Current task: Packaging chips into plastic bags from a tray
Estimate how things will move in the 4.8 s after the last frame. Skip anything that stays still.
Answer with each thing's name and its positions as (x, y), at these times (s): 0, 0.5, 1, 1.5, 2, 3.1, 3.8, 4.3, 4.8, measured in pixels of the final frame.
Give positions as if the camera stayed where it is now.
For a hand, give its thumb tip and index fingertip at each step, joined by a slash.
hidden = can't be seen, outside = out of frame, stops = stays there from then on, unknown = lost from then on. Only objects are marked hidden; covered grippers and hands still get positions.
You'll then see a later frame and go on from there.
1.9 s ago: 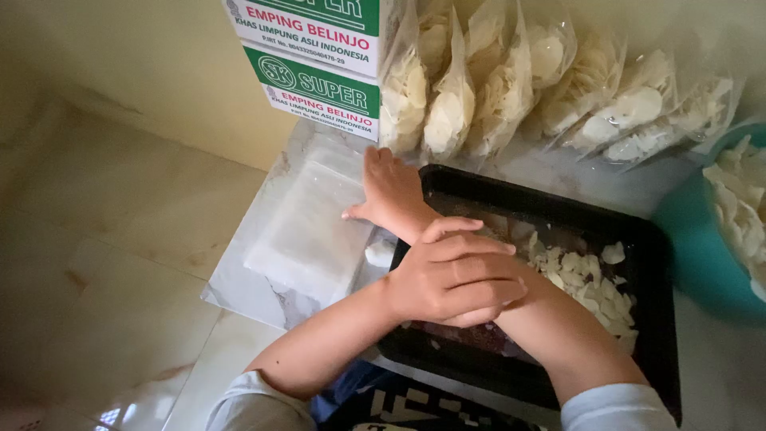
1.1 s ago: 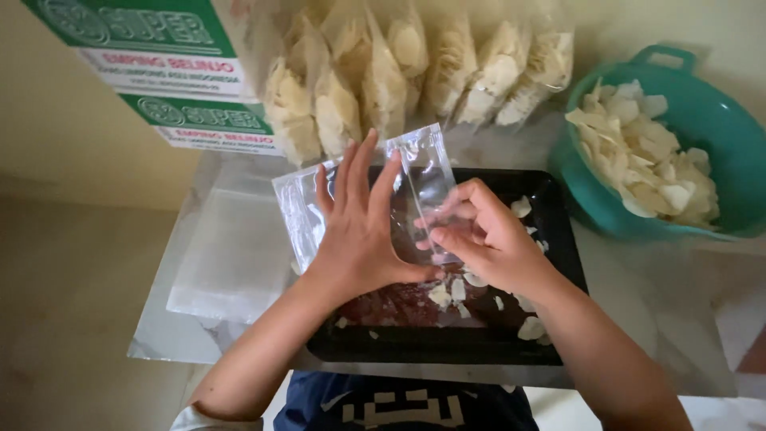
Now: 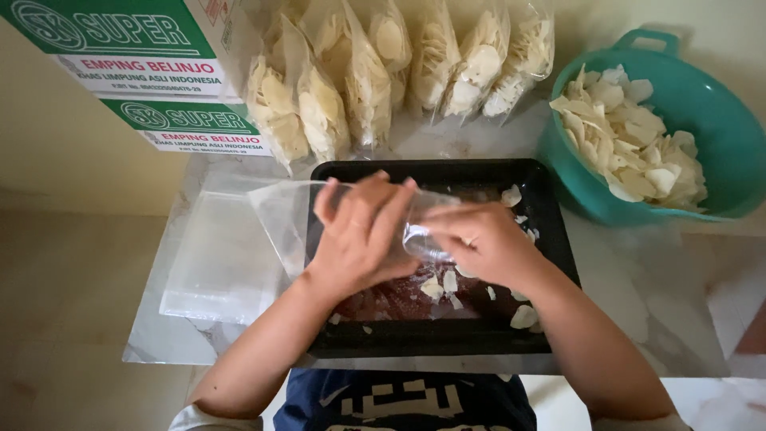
clear plastic bag: (347, 224) (375, 231) (415, 251) (445, 224) (449, 227) (469, 237) (461, 249) (458, 246) (456, 244)
left hand: (421, 239)/(414, 181) (431, 257)/(425, 198) (464, 271)/(456, 270) (365, 173)/(370, 149) (364, 178)/(371, 179) (376, 192)/(395, 174) (385, 202)/(404, 195) (387, 198)/(404, 191) (348, 175)/(402, 175)
right hand: (444, 231)/(418, 221) (436, 261)/(407, 232) (391, 253)/(386, 221) (406, 241)/(401, 164) (409, 235)/(395, 182) (417, 217)/(406, 204) (396, 246)/(383, 202) (398, 239)/(378, 221) (401, 237)/(388, 219)

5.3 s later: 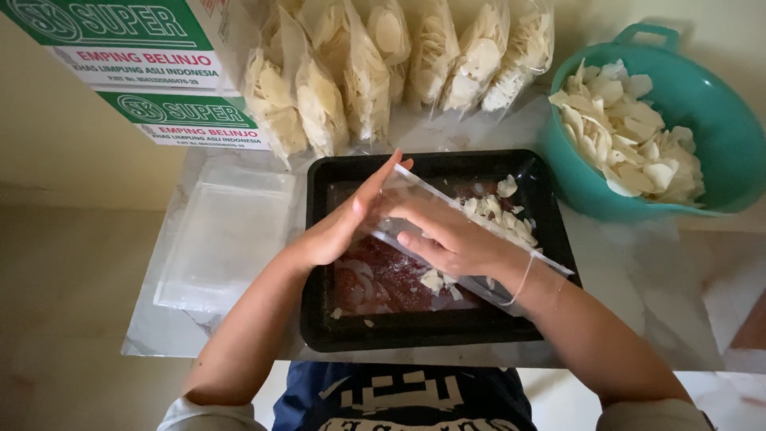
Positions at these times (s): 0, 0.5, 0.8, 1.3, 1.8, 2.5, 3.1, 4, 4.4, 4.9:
clear plastic bag: (461, 237) (462, 243) (456, 245) (459, 243) (424, 210) (421, 210) (333, 165) (257, 154) (311, 196) (292, 198)
left hand: (358, 203)/(403, 154) (400, 235)/(399, 175) (368, 189)/(398, 176) (382, 193)/(401, 189) (328, 149)/(347, 149) (425, 255)/(434, 160) (362, 220)/(292, 103) (322, 205)/(189, 99) (334, 251)/(314, 156) (568, 135)/(569, 100)
right hand: (395, 235)/(373, 200) (404, 230)/(380, 188) (396, 242)/(373, 191) (401, 242)/(368, 215) (475, 241)/(447, 218) (480, 190)/(450, 173) (562, 222)/(549, 206) (447, 263)/(427, 212) (459, 268)/(435, 219) outside

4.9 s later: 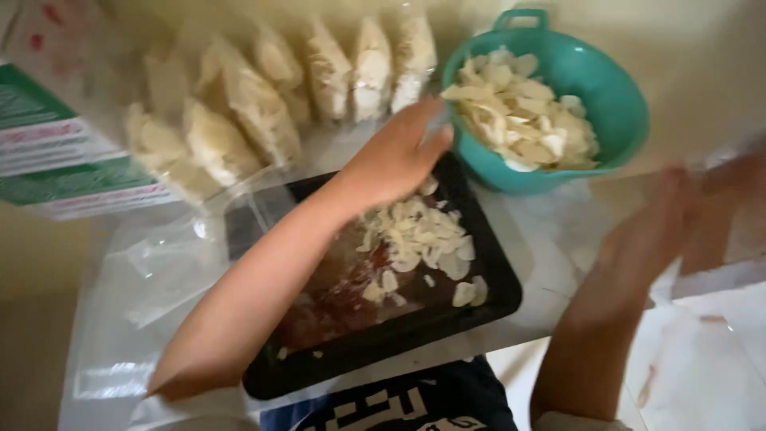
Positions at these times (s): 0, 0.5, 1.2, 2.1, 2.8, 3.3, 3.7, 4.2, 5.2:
teal plastic basin of chips: (545, 105) (531, 133) (572, 106) (510, 114) (504, 123) (505, 125) (508, 127) (514, 126) (517, 124)
left hand: (446, 131)/(445, 96) (455, 95)/(448, 97) (425, 90)/(404, 91) (347, 123)/(364, 110) (345, 122)/(356, 105) (351, 130)/(358, 113) (348, 131)/(350, 116) (366, 142)/(359, 110) (380, 144)/(360, 118)
right hand: (672, 176)/(676, 162) (545, 176)/(581, 167) (587, 204)/(658, 197) (534, 240)/(592, 193) (539, 250)/(601, 207) (546, 251)/(599, 209) (541, 239)/(550, 237) (561, 248)/(604, 209) (558, 248)/(610, 214)

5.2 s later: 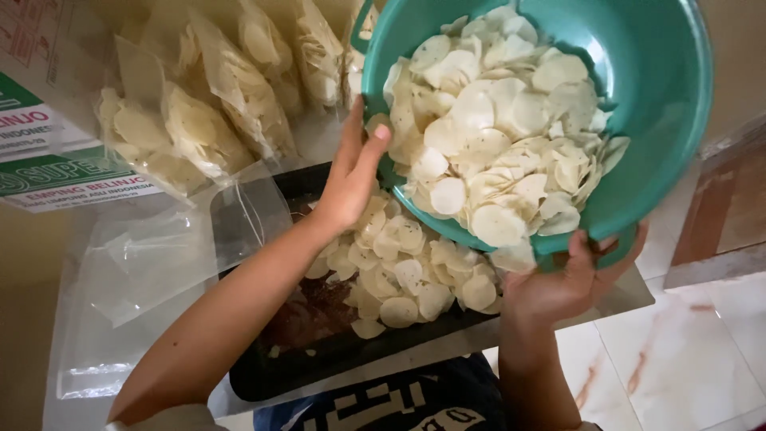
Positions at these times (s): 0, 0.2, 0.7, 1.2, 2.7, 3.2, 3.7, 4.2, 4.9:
teal plastic basin of chips: (535, 110) (534, 112) (529, 117) (528, 116) (519, 112) (518, 115) stops
left hand: (381, 131)/(360, 101) (406, 153)/(373, 106) (471, 319)/(495, 302) (387, 278)/(415, 263) (428, 236)/(455, 188) (494, 216)/(508, 118) (443, 211)/(462, 176) (420, 154)/(410, 104) (431, 187)/(412, 106)
right hand: (575, 247)/(635, 211) (574, 253)/(632, 210) (573, 251)/(630, 214) (570, 251)/(630, 210) (569, 251)/(625, 214) stops

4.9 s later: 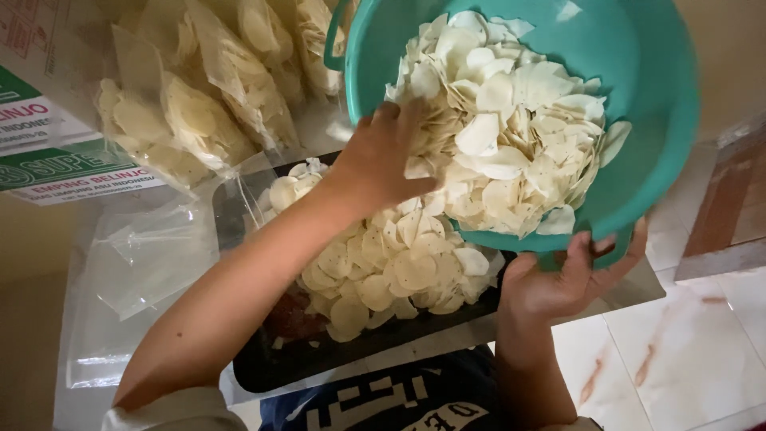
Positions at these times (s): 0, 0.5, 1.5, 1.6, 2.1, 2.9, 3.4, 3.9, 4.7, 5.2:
clear plastic bag: (194, 236) (194, 236) (194, 236) (194, 236) (194, 236) (194, 236) (194, 236) (194, 236) (157, 253) (155, 254)
teal plastic basin of chips: (521, 108) (528, 107) (579, 109) (585, 110) (588, 106) (573, 108) (563, 85) (559, 77) stops
left hand: (435, 180)/(416, 96) (395, 214)/(400, 155) (462, 193)/(481, 124) (446, 202)/(458, 169) (445, 212)/(471, 169) (466, 130)/(447, 98) (485, 100)/(450, 61) (367, 280)/(369, 218) (260, 276)/(239, 162) (259, 293)/(250, 164)
right hand: (580, 247)/(632, 208) (590, 241)/(632, 211) (625, 239)/(665, 212) (625, 240)/(673, 211) (627, 240)/(680, 212) (657, 169)/(692, 156) (656, 163)/(687, 147) (408, 249)/(403, 241) (417, 241)/(399, 205) (408, 245)/(387, 216)

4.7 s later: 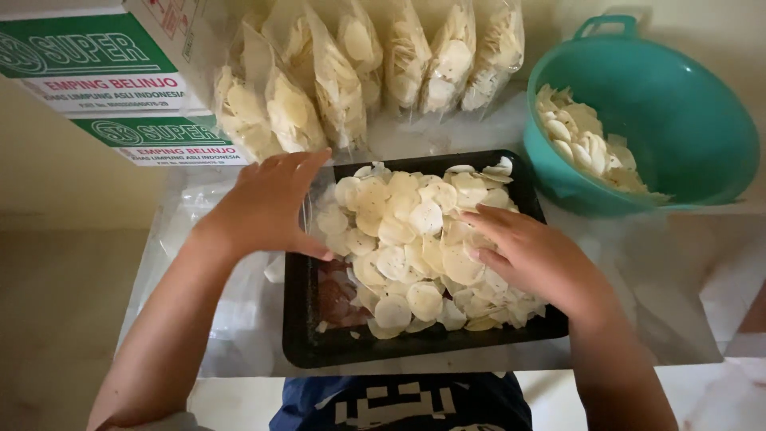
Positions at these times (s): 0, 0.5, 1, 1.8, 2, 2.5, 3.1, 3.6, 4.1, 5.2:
clear plastic bag: (245, 221) (244, 222) (227, 225) (288, 250) (295, 246) (375, 216) (362, 201) (405, 188) (410, 186) (324, 200)
handful of pale round chips: hidden hidden hidden hidden hidden hidden (474, 195) (474, 150) (430, 173) (351, 263)
left hand: (324, 260)/(324, 153) (322, 276)/(332, 157) (309, 282)/(311, 159) (433, 284)/(477, 213) (430, 324)/(469, 198) (372, 264)/(366, 165) (385, 243)/(380, 140) (402, 242)/(398, 130) (403, 245)/(399, 136) (316, 208)/(338, 78)
right hand: (477, 253)/(463, 217) (471, 254)/(452, 225) (469, 257)/(451, 229) (429, 271)/(430, 287) (423, 281)/(411, 267) (459, 228)/(447, 211) (467, 199)/(449, 175) (469, 146)/(484, 115) (465, 157)/(445, 132) (408, 243)/(405, 180)

